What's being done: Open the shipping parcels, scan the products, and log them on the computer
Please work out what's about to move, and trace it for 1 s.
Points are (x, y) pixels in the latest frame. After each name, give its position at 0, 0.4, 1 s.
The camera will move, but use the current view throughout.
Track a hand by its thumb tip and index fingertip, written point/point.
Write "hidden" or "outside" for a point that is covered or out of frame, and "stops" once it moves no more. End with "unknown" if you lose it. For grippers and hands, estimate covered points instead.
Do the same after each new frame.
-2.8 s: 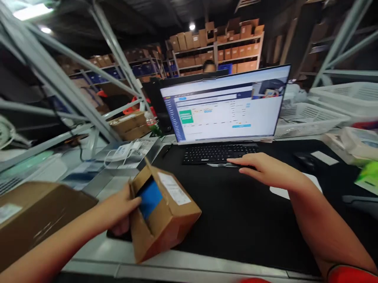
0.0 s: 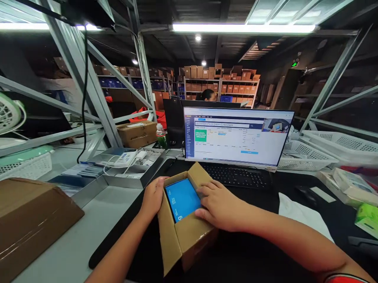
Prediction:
open cardboard parcel with blue product box: (186, 216) (193, 223) (205, 227)
left hand: (162, 176)/(169, 180) (156, 180)/(166, 189) (178, 175)/(178, 183)
right hand: (193, 212)/(198, 210) (221, 260)/(204, 199) (230, 249)/(213, 193)

